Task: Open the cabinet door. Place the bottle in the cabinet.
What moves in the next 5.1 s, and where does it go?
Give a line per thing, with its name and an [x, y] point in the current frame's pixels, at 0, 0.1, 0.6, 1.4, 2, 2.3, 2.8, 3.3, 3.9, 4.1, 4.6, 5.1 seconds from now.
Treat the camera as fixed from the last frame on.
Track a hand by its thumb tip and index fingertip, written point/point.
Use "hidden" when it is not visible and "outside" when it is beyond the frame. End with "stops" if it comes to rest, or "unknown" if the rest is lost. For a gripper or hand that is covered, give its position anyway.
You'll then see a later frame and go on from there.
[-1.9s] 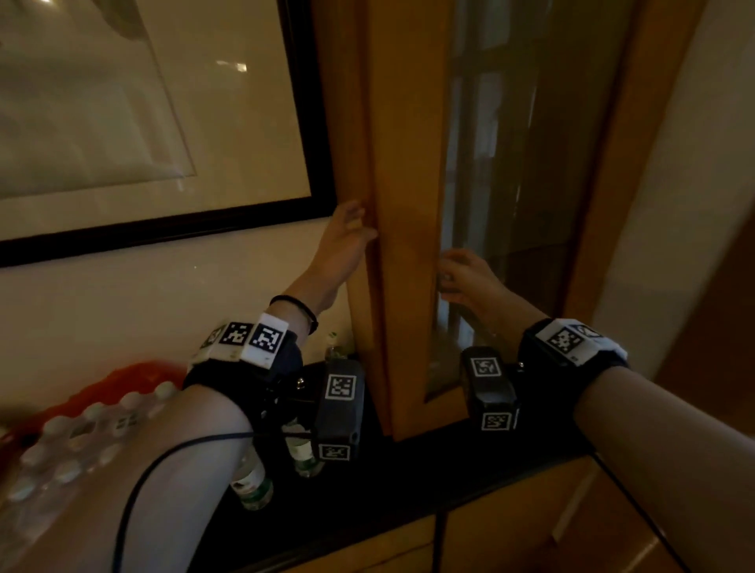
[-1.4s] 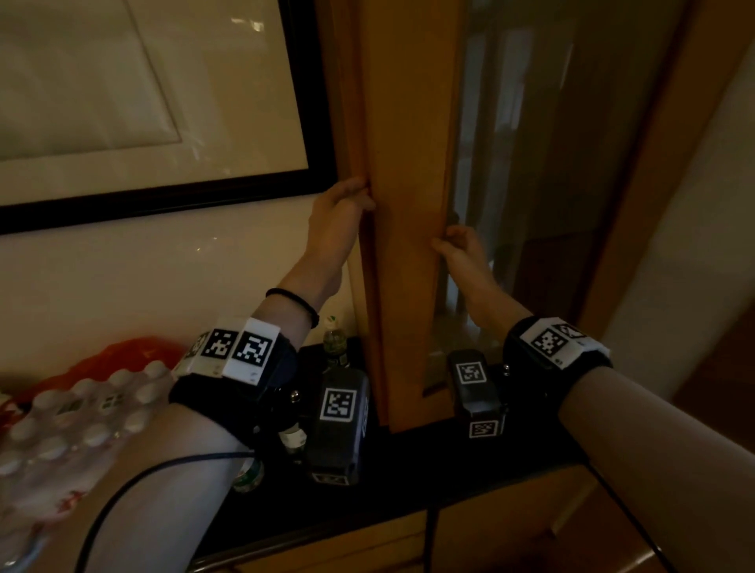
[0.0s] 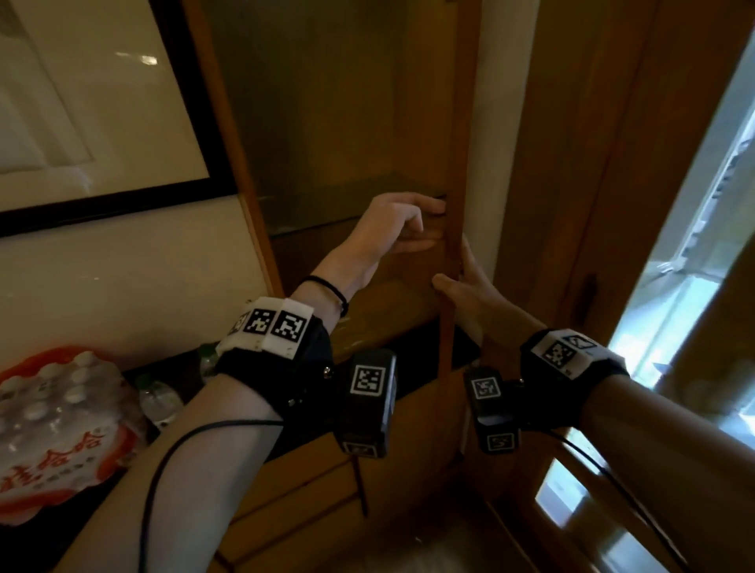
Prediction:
wood-framed glass cabinet door: [458, 195] [479, 201] [562, 195] [574, 211] [552, 282] stops
green-capped water bottle: [159, 403] [159, 403] [159, 403] [159, 403] [159, 403] [159, 403] [159, 403] [163, 402] [157, 425] [178, 438] [288, 376] [344, 302]
green-capped water bottle: [210, 364] [210, 364] [210, 364] [210, 364] [210, 364] [210, 364] [210, 364] [208, 372] [230, 400] [262, 417] [342, 362] [384, 301]
left hand: [418, 229]/[448, 212] [451, 229]/[482, 214] [630, 224]/[627, 182] [646, 234]/[647, 204] [329, 288]/[350, 282] [163, 341]/[173, 329] [128, 367]/[116, 364] [157, 382]/[150, 381] [162, 410]/[153, 411] [190, 407]/[180, 413] [301, 353]/[291, 353] [350, 277]/[341, 283]
right hand: [424, 273]/[453, 230] [455, 274]/[472, 232] [597, 252]/[595, 239] [640, 253]/[656, 240] [374, 313]/[374, 308] [236, 361]/[234, 365] [193, 346]/[201, 330] [187, 359]/[202, 356] [218, 381]/[229, 376] [247, 385]/[258, 384] [326, 331]/[338, 328] [372, 273]/[382, 269]

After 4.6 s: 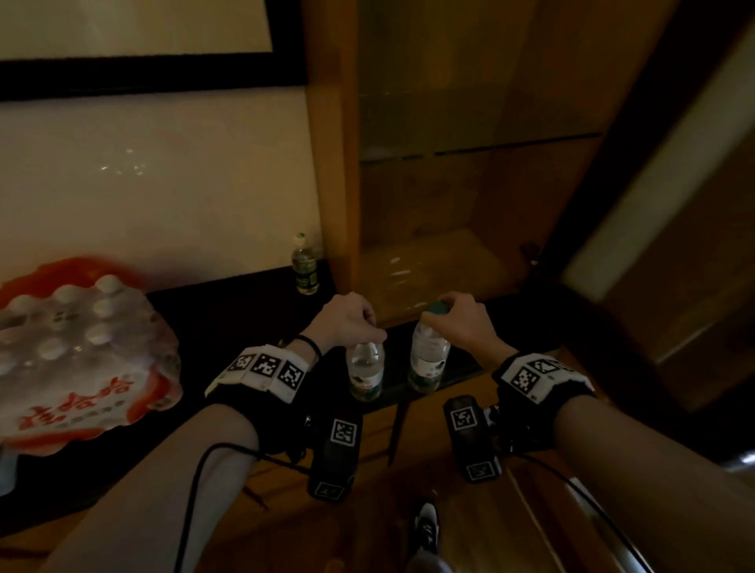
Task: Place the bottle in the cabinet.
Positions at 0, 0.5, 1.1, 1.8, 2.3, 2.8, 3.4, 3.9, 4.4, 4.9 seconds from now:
green-capped water bottle: [366, 363] [431, 272] [399, 256] [381, 251] [381, 255] [376, 249] stops
green-capped water bottle: [429, 350] [476, 274] [484, 255] [493, 237] [495, 233] stops
small white-capped bottle with dark label: [306, 265] [306, 265] [306, 265] [306, 265] [306, 265] [306, 265] [306, 265] [297, 262] [288, 259] [264, 297]
left hand: [384, 336]/[372, 334] [447, 235]/[434, 240] [415, 221]/[401, 215] [385, 219]/[376, 214] [382, 227]/[380, 218] [399, 255]/[393, 229] [285, 316]/[291, 315] [217, 331]/[226, 324] [201, 362]/[205, 352] [224, 347]/[232, 338]
right hand: [420, 311]/[431, 305] [476, 233]/[485, 227] [492, 218]/[491, 216] [503, 199]/[507, 197] [503, 209]/[513, 193] [459, 275]/[452, 277] [316, 325]/[309, 330] [282, 249]/[287, 222] [276, 261]/[286, 253] [256, 278]/[267, 276]

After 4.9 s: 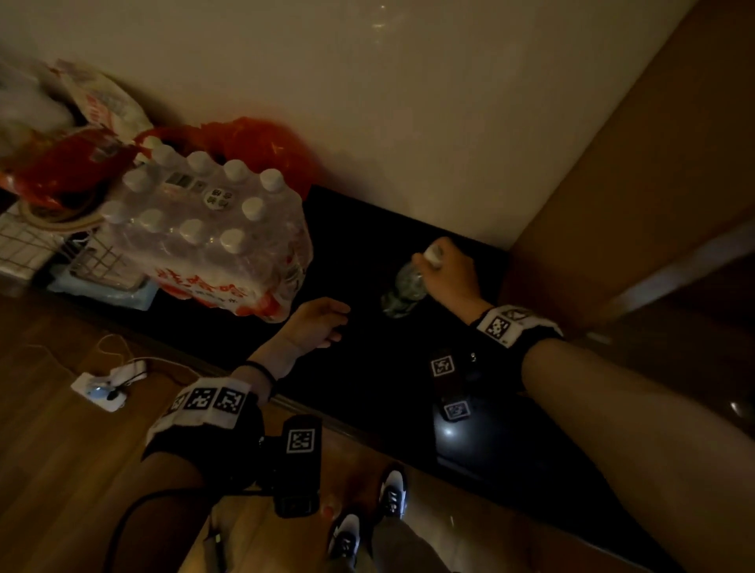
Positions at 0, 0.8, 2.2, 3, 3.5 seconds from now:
small white-capped bottle with dark label: [409, 284] [564, 465] [703, 345] [693, 373] [693, 373]
left hand: [339, 316]/[350, 313] [562, 509]/[584, 474] [716, 379]/[677, 334] [508, 503]/[514, 501] outside
right hand: [415, 255]/[428, 258] [575, 431]/[591, 421] [731, 501]/[724, 502] outside outside

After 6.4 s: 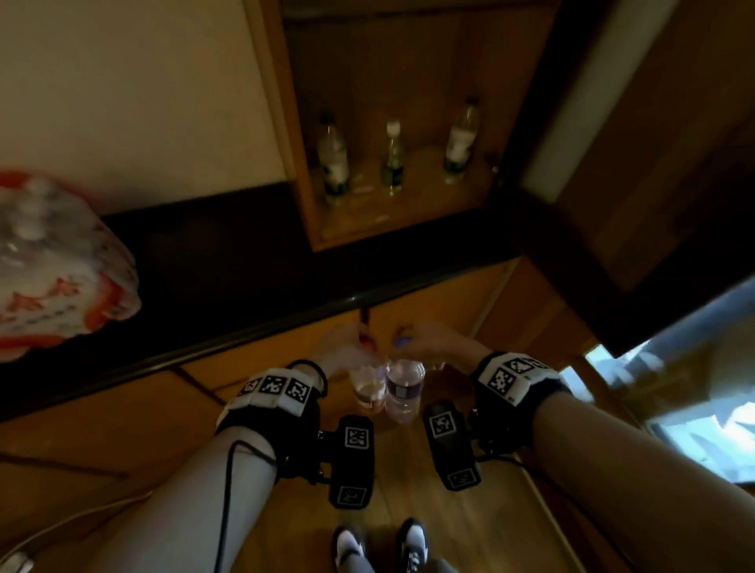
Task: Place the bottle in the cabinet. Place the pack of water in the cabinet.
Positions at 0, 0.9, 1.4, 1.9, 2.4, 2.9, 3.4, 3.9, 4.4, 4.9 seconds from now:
red-capped water bottle: [368, 380] [382, 221] [382, 156] [360, 152] [355, 148] [354, 145] [356, 135] [358, 155] stops
blue-capped water bottle: [403, 384] [409, 247] [408, 166] [384, 168] [381, 157] stops
left hand: [382, 362]/[381, 352] [402, 169]/[397, 159] [389, 131]/[391, 122] [371, 119]/[367, 117] [360, 107]/[357, 106] [357, 109]/[354, 98] [356, 108]/[360, 98] [346, 140]/[352, 140] [122, 243]/[137, 244] outside
right hand: [386, 353]/[394, 347] [404, 196]/[416, 187] [404, 140]/[415, 134] [373, 133]/[379, 127] [375, 122]/[370, 119] [396, 128]/[386, 121] [402, 148]/[392, 143] [352, 186]/[346, 187] [161, 260]/[161, 271] outside/[3, 209]

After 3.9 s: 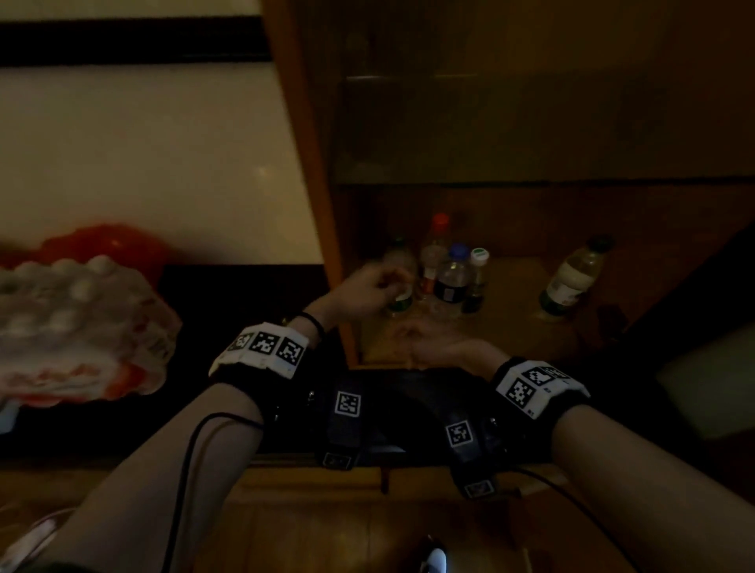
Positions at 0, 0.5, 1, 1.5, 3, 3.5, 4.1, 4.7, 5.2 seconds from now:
shrink-wrapped pack of water bottles: [80, 331] [80, 331] [80, 331] [110, 330] [146, 353] [204, 368] [224, 376] [218, 417] [211, 473]
left hand: [403, 286]/[413, 283] [100, 391]/[124, 384] outside [2, 291]/outside [45, 306]/[16, 337] [94, 308]/[106, 342] [107, 318]/[127, 348] [90, 400]/[95, 402] [16, 412]/[64, 428]
right hand: [396, 345]/[387, 343] [138, 413]/[142, 415] [27, 307]/[46, 297] [41, 291]/[97, 262] [91, 297]/[169, 321] [164, 324]/[241, 342] [195, 335]/[255, 350] [199, 377]/[257, 390] [162, 468]/[237, 476]

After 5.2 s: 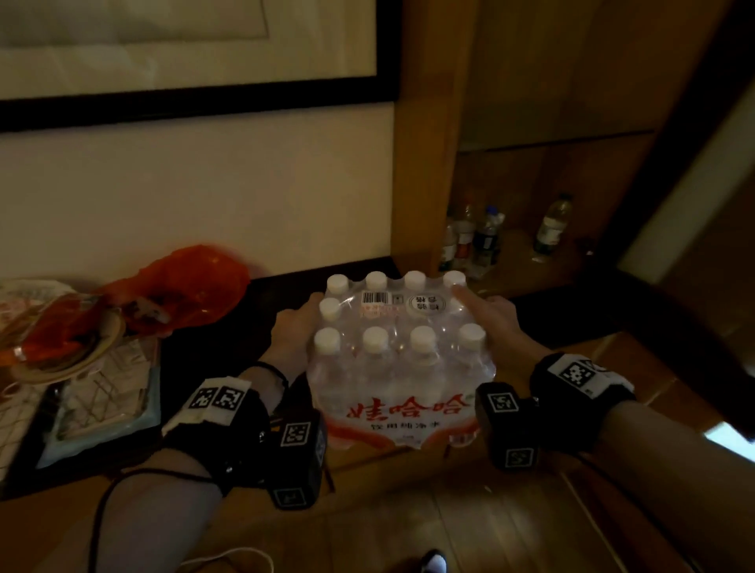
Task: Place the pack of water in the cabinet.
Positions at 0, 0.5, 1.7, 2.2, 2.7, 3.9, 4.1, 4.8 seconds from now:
shrink-wrapped pack of water bottles: [399, 358] [556, 259] [610, 41] [563, 48] [535, 61] [545, 54] [546, 52] [550, 49]
left hand: [324, 294]/[329, 318] [514, 144]/[488, 177] outside outside [481, 1]/outside outside/[496, 9] [548, 9]/[490, 5] [525, 65]/[479, 54]
right hand: [448, 280]/[457, 309] [660, 160]/[637, 182] outside outside outside outside [592, 9]/[598, 3] [591, 65]/[603, 44]

